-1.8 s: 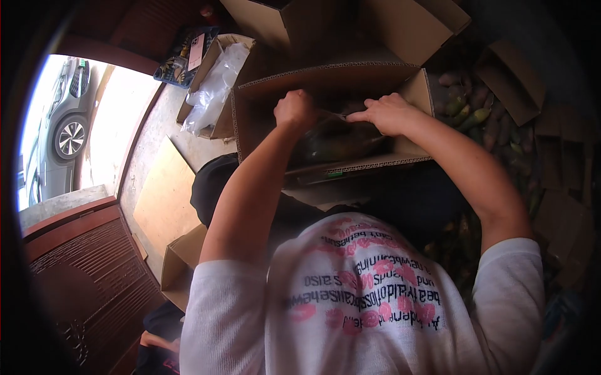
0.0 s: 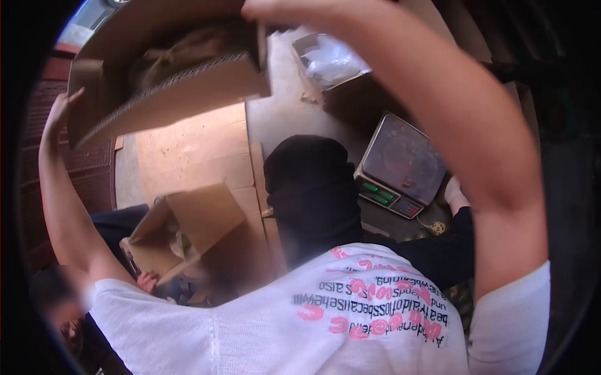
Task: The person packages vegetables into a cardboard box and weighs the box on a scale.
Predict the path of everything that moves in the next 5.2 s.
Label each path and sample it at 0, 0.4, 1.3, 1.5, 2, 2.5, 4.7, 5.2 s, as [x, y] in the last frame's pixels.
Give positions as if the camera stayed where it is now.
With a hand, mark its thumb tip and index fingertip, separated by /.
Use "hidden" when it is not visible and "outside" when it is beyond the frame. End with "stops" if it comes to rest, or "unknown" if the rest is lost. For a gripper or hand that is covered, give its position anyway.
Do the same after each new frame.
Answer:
cardboard box packed with vegetables: [169, 70] [178, 146] [164, 157] stops
tied clear bag of vegetables: [178, 58] [176, 160] hidden hidden hidden [168, 168] stops
empty open cardboard box: [451, 28] [451, 28] [517, 131] [518, 134] [515, 159] [463, 155] stops
left hand: [83, 89]/[84, 98] [124, 169]/[119, 178] [330, 28]/[335, 15] [362, 55]/[374, 42] [401, 60]/[404, 46] [323, 49]/[310, 52] unknown
right hand: [258, 17]/[264, 13] [205, 136]/[213, 131] [526, 149]/[532, 146] [524, 160]/[529, 153] [541, 215]/[545, 207] [494, 224]/[495, 212] unknown

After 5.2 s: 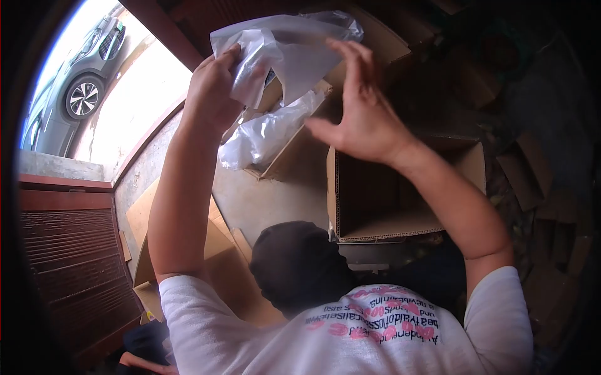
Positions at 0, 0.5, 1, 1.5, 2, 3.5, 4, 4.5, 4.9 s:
clear plastic liner bag: [282, 52] [289, 115] [282, 147] [324, 143] [392, 145] [447, 190] [435, 185] [430, 185] [428, 179]
left hand: [237, 46]/[252, 49] [235, 104]/[262, 97] [233, 93]/[277, 70] [358, 143]/[352, 134] [334, 103]/[342, 106] [476, 151]/[468, 154] [409, 170]/[410, 156] [401, 153]/[391, 152] [396, 179]/[384, 151]
right hand: [315, 102]/[342, 31] [390, 76]/[387, 50] [345, 117]/[344, 110] [360, 130]/[373, 132] [456, 159]/[460, 165] [484, 137]/[484, 136] [480, 151]/[479, 149] [445, 190]/[436, 180] [417, 219]/[402, 216]

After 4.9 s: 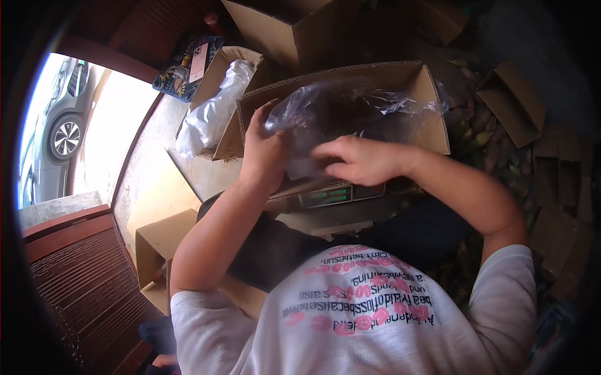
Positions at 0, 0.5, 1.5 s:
clear plastic liner bag: [343, 117] [313, 122] hidden
left hand: [297, 126]/[284, 101] [256, 125]/[258, 96] unknown
right hand: [338, 166]/[319, 165] [313, 142]/[300, 145] unknown

